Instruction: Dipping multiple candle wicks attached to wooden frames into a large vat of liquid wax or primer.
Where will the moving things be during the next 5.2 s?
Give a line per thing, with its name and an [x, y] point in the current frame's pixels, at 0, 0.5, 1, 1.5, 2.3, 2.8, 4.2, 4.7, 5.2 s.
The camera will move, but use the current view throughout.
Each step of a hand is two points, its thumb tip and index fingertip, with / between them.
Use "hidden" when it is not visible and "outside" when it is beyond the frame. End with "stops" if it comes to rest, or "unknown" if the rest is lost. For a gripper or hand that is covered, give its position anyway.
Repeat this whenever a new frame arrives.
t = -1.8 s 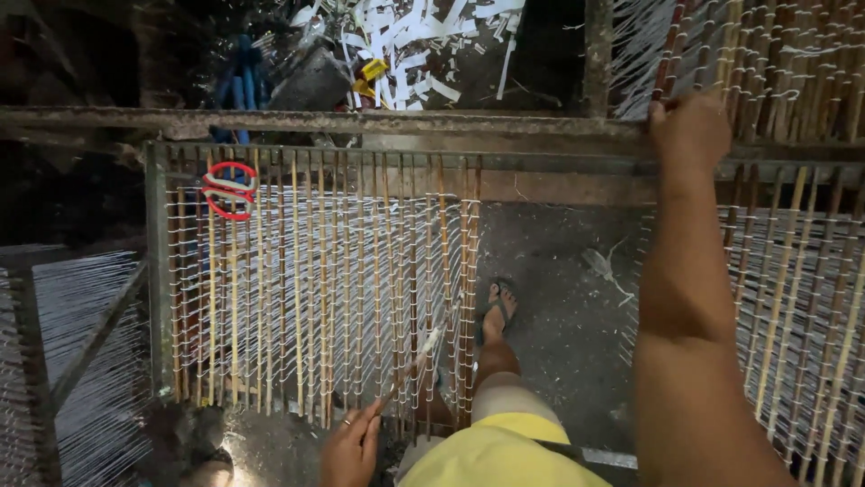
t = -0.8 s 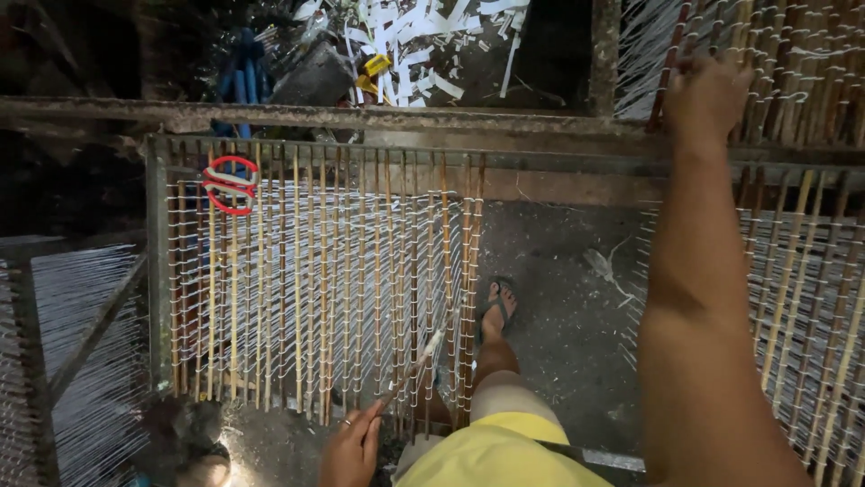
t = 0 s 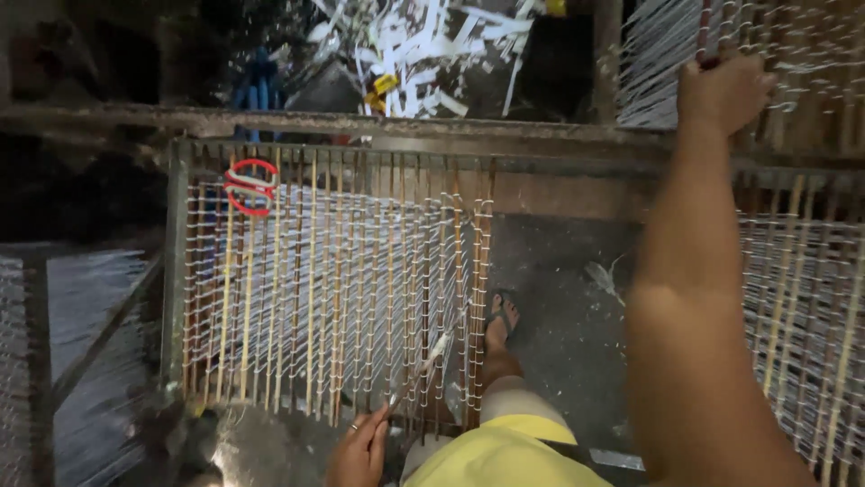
three wooden rods with hanging wicks: [723, 24] outside [851, 407] outside outside outside outside outside outside
thin wax-coated wooden stick: [416, 376] [362, 353] outside outside outside outside outside outside [345, 484]
left hand: [383, 426]/[386, 403] [344, 405]/[363, 380] outside outside outside outside outside outside [312, 475]/[313, 458]
right hand: [700, 62]/[707, 71] outside outside outside outside outside outside outside unknown

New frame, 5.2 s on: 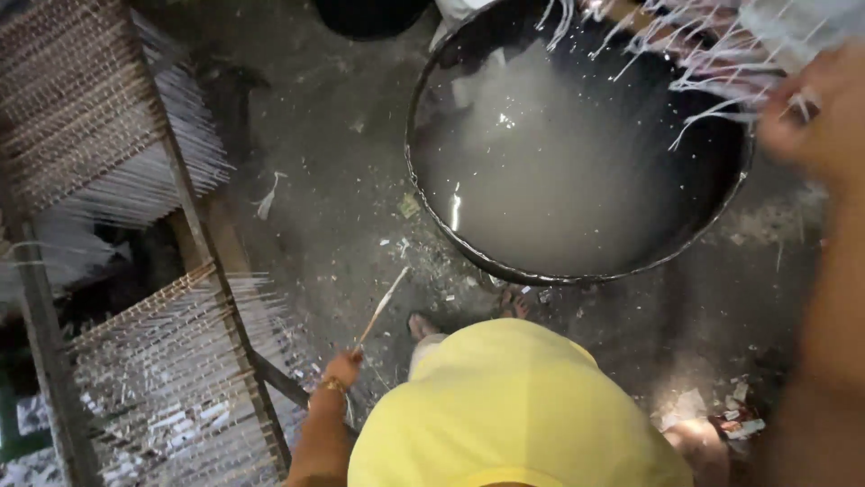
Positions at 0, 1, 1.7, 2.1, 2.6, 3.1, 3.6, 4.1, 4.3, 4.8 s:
three wooden rods with hanging wicks: [615, 81] [539, 113] [539, 99] [536, 106] [542, 112] [549, 110] [549, 108] [553, 109] [556, 110] [562, 111]
thin wax-coated wooden stick: [372, 322] [375, 326] [469, 171] [482, 159] [511, 179] [459, 151] [404, 150] [420, 156] [420, 150] [402, 201]
left hand: [362, 355]/[362, 360] [377, 350]/[384, 353] [435, 216]/[446, 187] [455, 195]/[461, 167] [481, 205]/[493, 178] [445, 188]/[445, 159] [391, 186]/[398, 163] [404, 188]/[408, 161] [406, 187]/[410, 166] [388, 230]/[391, 212]

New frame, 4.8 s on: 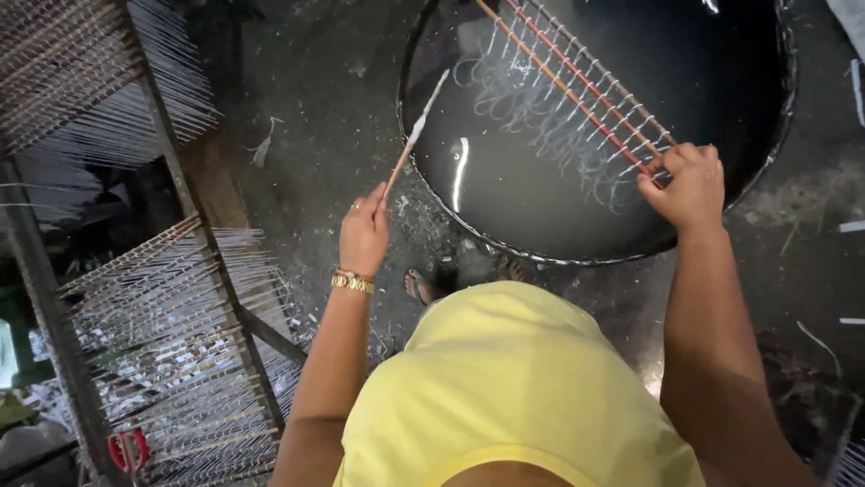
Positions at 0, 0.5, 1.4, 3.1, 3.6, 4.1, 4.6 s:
three wooden rods with hanging wicks: [581, 78] [565, 80] outside outside outside outside outside
thin wax-coated wooden stick: [396, 173] [373, 192] [537, 131] [509, 169] [519, 75] [494, 145] [521, 113]
left hand: [380, 204]/[384, 184] [359, 225]/[364, 204] [481, 166]/[500, 139] [473, 182]/[485, 183] [471, 112]/[486, 81] [472, 157]/[477, 155] [472, 152]/[494, 118]
right hand: [644, 178]/[650, 173] [638, 174]/[643, 168] outside outside outside outside outside

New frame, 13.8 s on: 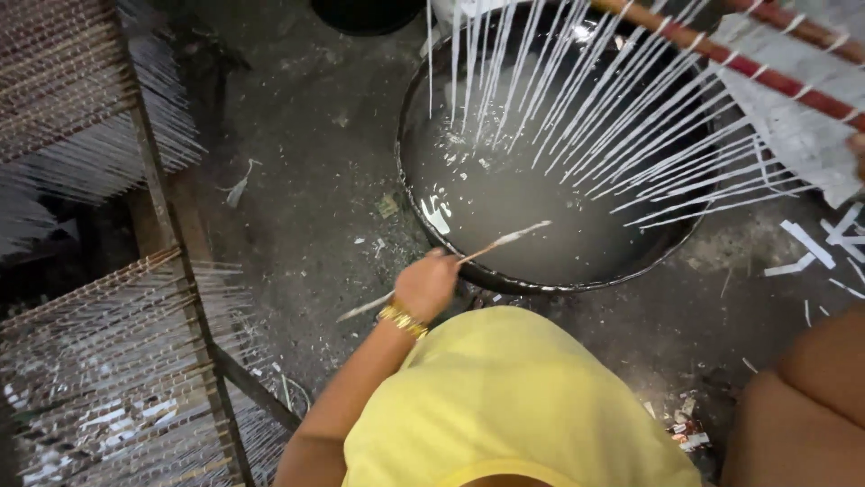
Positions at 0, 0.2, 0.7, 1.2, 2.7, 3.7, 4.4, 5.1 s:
three wooden rods with hanging wicks: [689, 34] [665, 26] outside hidden [29, 164] [41, 153] [62, 159] [72, 160]
thin wax-coated wooden stick: [466, 260] [432, 259] [320, 247] [117, 336] [48, 327] [53, 300] [70, 299] [73, 314]
left hand: [457, 264]/[455, 264] [426, 270]/[427, 267] [310, 282]/[317, 270] [138, 364]/[143, 347] [72, 342]/[65, 334] [71, 315]/[66, 305] [86, 316]/[83, 309] [85, 328]/[87, 323]
right hand: [837, 196]/[825, 155] [821, 173]/[806, 133] [529, 50]/[501, 25] unknown

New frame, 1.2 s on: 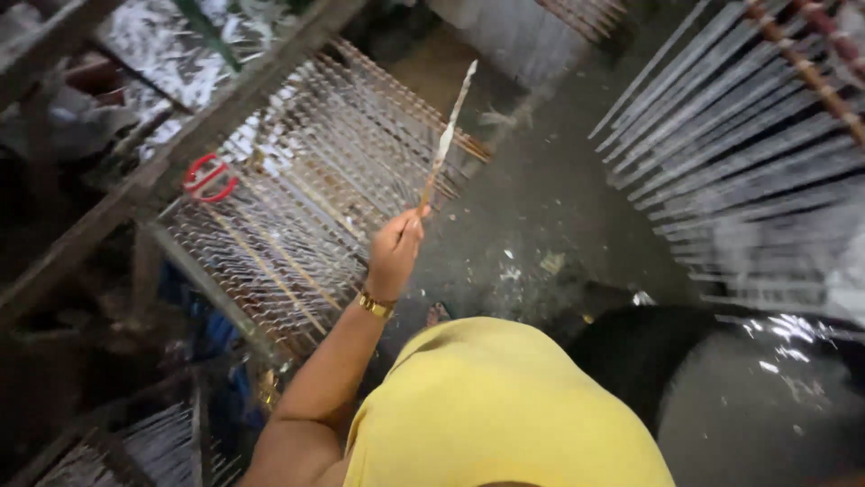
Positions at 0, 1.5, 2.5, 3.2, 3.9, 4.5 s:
thin wax-coated wooden stick: [428, 187] [393, 111] [416, 98] [418, 107] [409, 119] [369, 158]
left hand: [414, 219]/[426, 211] [397, 144]/[396, 130] [417, 127]/[420, 114] [418, 137]/[418, 127] [409, 144]/[409, 138] [378, 177]/[377, 181]

